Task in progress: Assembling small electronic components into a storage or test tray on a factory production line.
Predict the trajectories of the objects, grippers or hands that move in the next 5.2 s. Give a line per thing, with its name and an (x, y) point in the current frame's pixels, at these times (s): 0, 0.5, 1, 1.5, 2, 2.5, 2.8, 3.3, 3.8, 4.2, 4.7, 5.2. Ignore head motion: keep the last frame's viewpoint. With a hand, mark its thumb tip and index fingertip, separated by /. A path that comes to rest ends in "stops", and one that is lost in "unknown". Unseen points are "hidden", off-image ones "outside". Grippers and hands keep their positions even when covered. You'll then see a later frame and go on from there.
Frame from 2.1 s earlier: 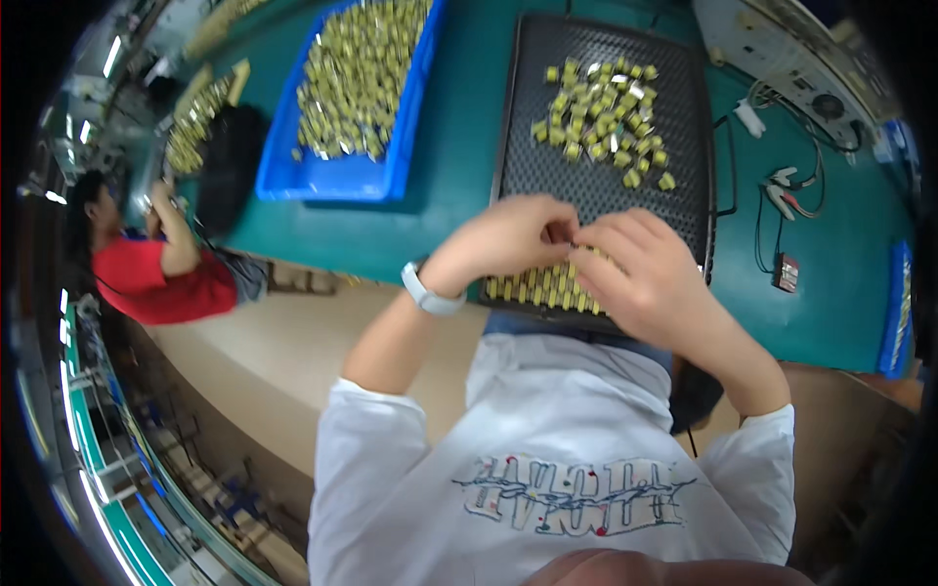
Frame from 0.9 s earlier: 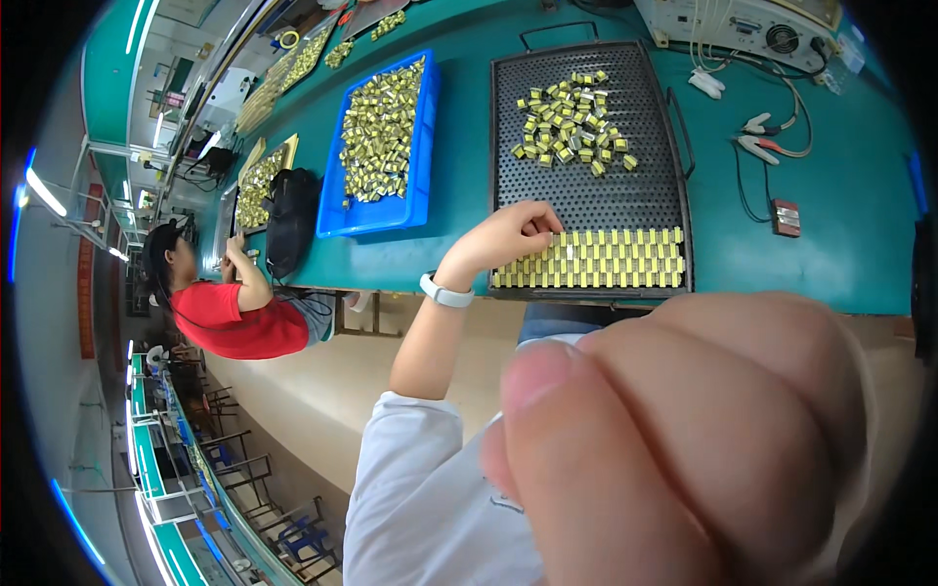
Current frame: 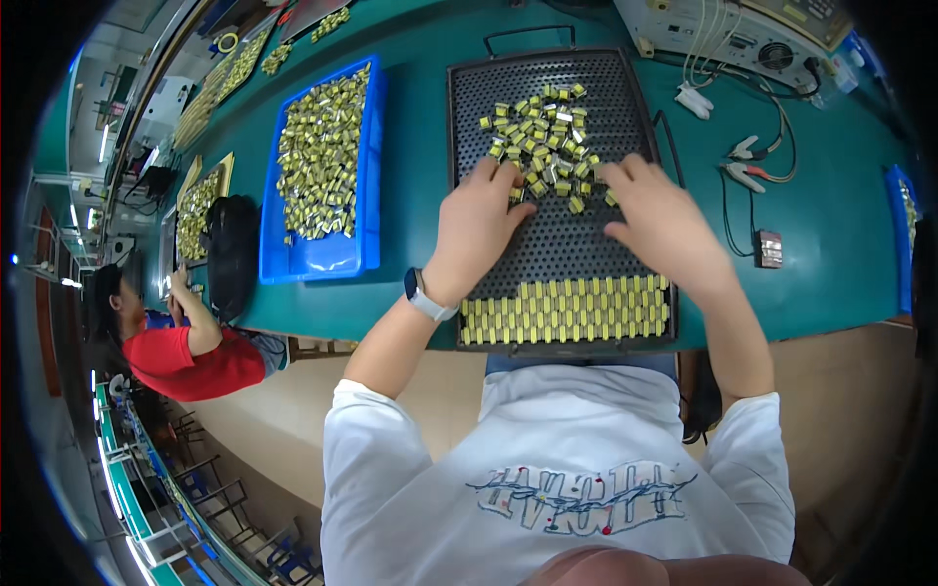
small yellow transformer: (516, 195) (535, 215) (542, 231) (543, 240) (544, 267) (543, 248) (546, 238) (546, 245) (545, 241) (544, 237) (543, 240) hidden
small yellow transformer: (576, 204) (552, 197) (550, 231) (552, 242) (548, 273) (549, 255) (547, 248) hidden hidden hidden (577, 216) (550, 228)
left hand: (525, 212)/(517, 189) (532, 229)/(527, 205) (528, 225)/(535, 220) (535, 234)/(536, 230) (538, 256)/(540, 244) (534, 238)/(538, 231) (539, 239)/(544, 227) (539, 244)/(542, 231) (533, 251)/(542, 232) (544, 251)/(543, 229) (538, 253)/(542, 233) (535, 231)/(532, 219)
right hand: (620, 229)/(611, 180) (570, 231)/(559, 196) (552, 239)/(538, 209) (555, 249)/(540, 227) (551, 285)/(548, 258) (550, 268)/(547, 238) (548, 261)/(546, 233) (550, 256)/(548, 236) (549, 259)/(551, 247) (554, 257)/(545, 227) (583, 230)/(578, 203) (556, 241)/(550, 217)

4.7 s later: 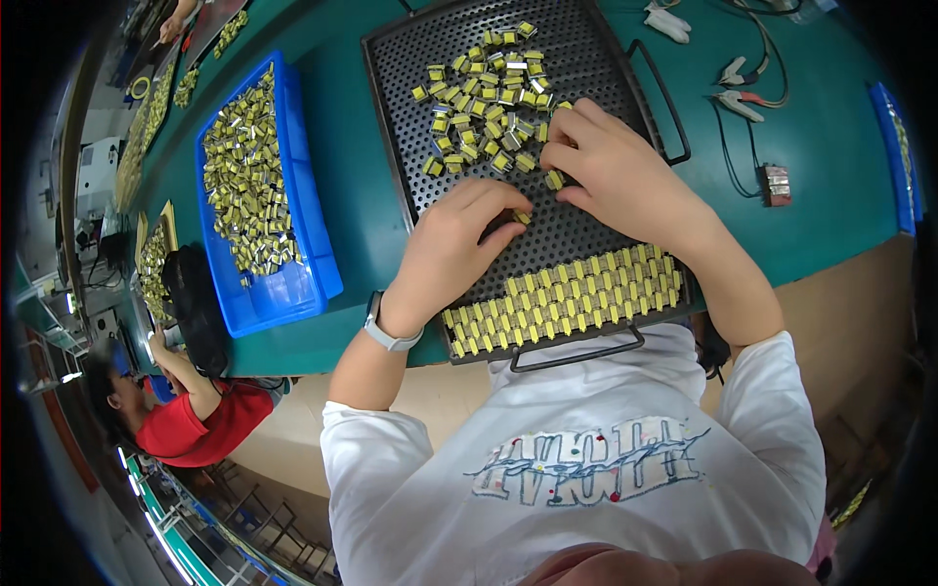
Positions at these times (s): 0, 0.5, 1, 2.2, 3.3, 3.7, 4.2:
small yellow transformer: (555, 179) (528, 203) (523, 212) (520, 210) (523, 215) (524, 218) (518, 211)
left hand: (519, 232)/(519, 209) (510, 210)/(504, 197) (505, 205)/(503, 192) (504, 202)/(507, 192) (482, 208)/(483, 198) (505, 208)/(507, 190) (500, 204)/(504, 186)
right hand: (566, 194)/(556, 165) (539, 218)/(526, 192) (539, 218)/(527, 202) (539, 214)/(526, 196) (509, 223)/(503, 208) (538, 218)/(527, 212) (539, 217)/(527, 213)

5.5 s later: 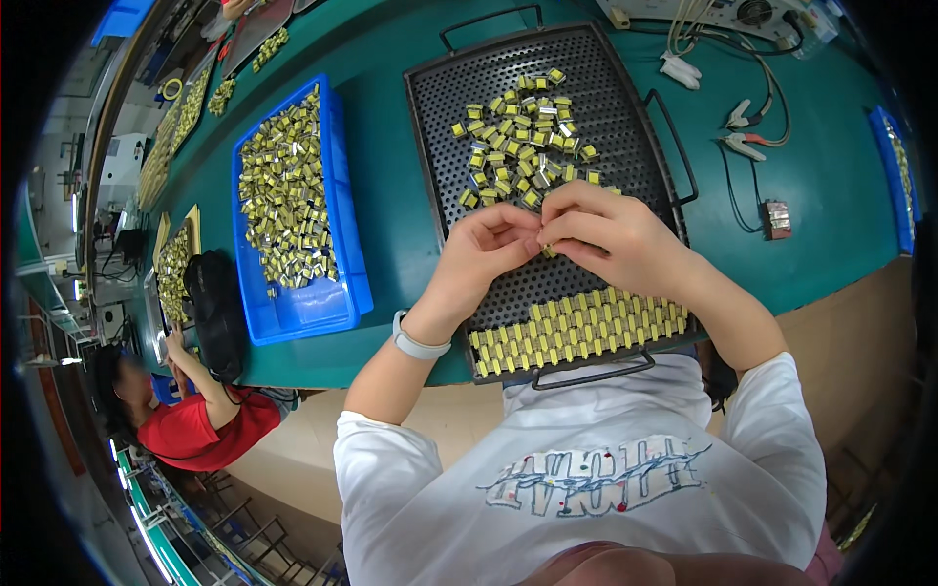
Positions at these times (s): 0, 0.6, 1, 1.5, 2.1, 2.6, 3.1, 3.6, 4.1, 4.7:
small yellow transformer: (550, 249) (552, 250) (549, 248) (570, 235) (564, 249) stops
small yellow transformer: hidden hidden (467, 198) (467, 198) (467, 198) (486, 197) (542, 251) (534, 243) (538, 244) (542, 247)
left hand: (534, 245)/(540, 226) (535, 243)/(537, 232) (533, 241)/(537, 229) (545, 265)/(539, 236) (518, 248)/(521, 215) (486, 213)/(468, 175) (541, 257)/(535, 232) (538, 258)/(543, 226) (535, 256)/(533, 222) (536, 259)/(535, 230)
right hand: (558, 251)/(550, 241) (561, 255)/(551, 246) (561, 253)/(545, 241) (575, 241)/(567, 230) (575, 257)/(569, 242) (567, 230)/(553, 207) (555, 265)/(547, 249) (554, 267)/(550, 245) (559, 260)/(556, 230) (559, 266)/(558, 234)

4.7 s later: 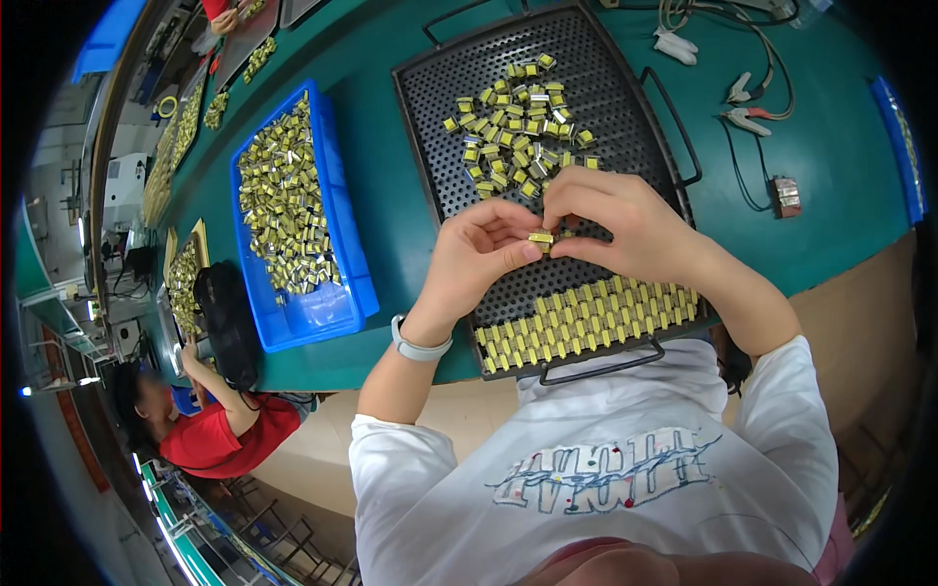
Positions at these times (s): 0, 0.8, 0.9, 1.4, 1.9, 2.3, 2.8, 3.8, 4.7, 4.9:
small yellow transformer: hidden hidden hidden hidden hidden hidden hidden (568, 238) (559, 241) (564, 218)
small yellow transformer: (567, 234) (567, 234) (567, 234) (567, 234) (567, 234) (567, 234) (567, 234) (586, 235) stops
left hand: (536, 251)/(534, 221) (557, 264)/(550, 233) (559, 264)/(551, 234) (558, 266)/(552, 239) (550, 270)/(541, 241) (548, 261)/(543, 230) (544, 251)/(537, 223) (549, 246)/(551, 228) (547, 250)/(536, 235) (542, 241)/(536, 225)
right hand: (560, 256)/(557, 224) (577, 258)/(567, 233) (578, 259)/(569, 232) (579, 263)/(569, 236) (572, 262)/(566, 237) (570, 253)/(564, 231) (566, 256)/(553, 229) (580, 252)/(572, 222) (571, 256)/(561, 232) (575, 236)/(570, 210)

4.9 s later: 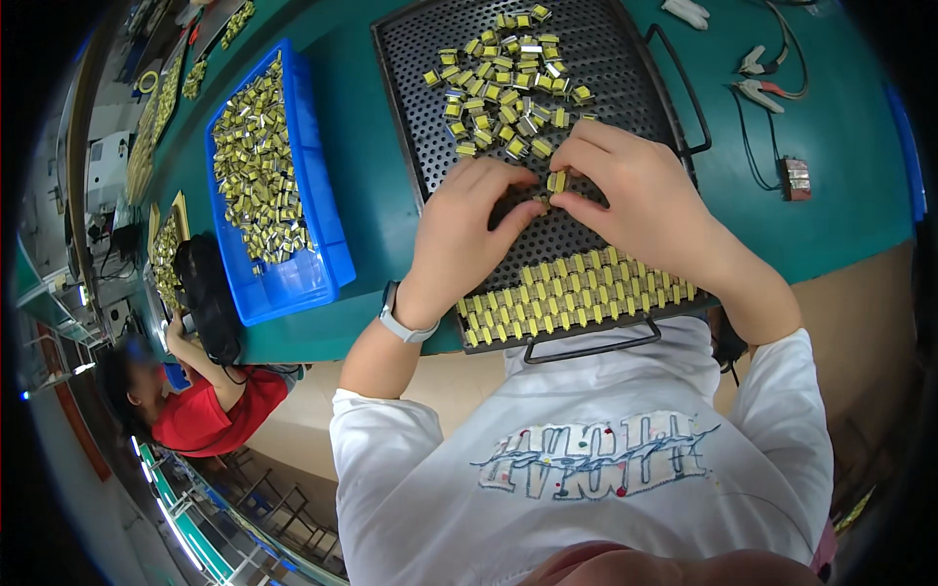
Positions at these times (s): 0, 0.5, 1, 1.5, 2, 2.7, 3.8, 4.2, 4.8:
small yellow transformer: (557, 182) (556, 201) (550, 203) (507, 226) (502, 260) hidden hidden hidden hidden
small yellow transformer: (577, 206) (577, 204) (569, 201) (519, 222) (514, 257) hidden hidden hidden hidden
small yellow transformer: hidden hidden hidden hidden hidden hidden (492, 173) (510, 197) (535, 209)
small yellow transformer: hidden hidden hidden hidden hidden hidden (519, 161) (536, 198) (526, 195)
left hand: (532, 206)/(525, 189) (529, 210)/(527, 196) (535, 212)/(530, 195) (493, 235)/(488, 226) (484, 274)/(478, 263) (474, 255)/(472, 249) (493, 189)/(496, 165) (520, 218)/(519, 181) (526, 223)/(529, 180)
right hand: (568, 202)/(564, 174) (563, 215)/(559, 187) (564, 214)/(555, 191) (511, 231)/(513, 217) (505, 265)/(506, 253) (505, 255)/(502, 244) (574, 182)/(531, 138) (563, 204)/(548, 178) (559, 215)/(539, 191)

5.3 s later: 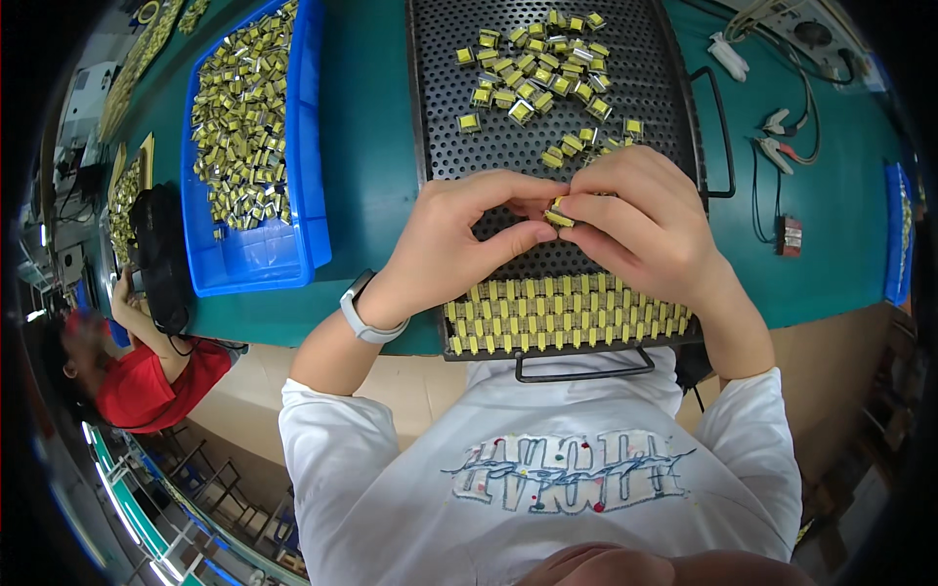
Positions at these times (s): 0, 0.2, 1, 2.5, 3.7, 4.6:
small yellow transformer: (560, 204) (561, 202) (556, 203) (515, 191) (515, 191) (497, 182)
left hand: (545, 238)/(555, 192) (541, 237)/(557, 190) (548, 239)/(552, 191) (522, 185)/(521, 164) (480, 112)/(489, 103) (484, 191)/(499, 170)
right hand: (576, 231)/(575, 207) (575, 230)/(576, 207) (574, 229)/(571, 209) (560, 243)/(565, 226) (467, 275)/(477, 262) (539, 210)/(525, 178)

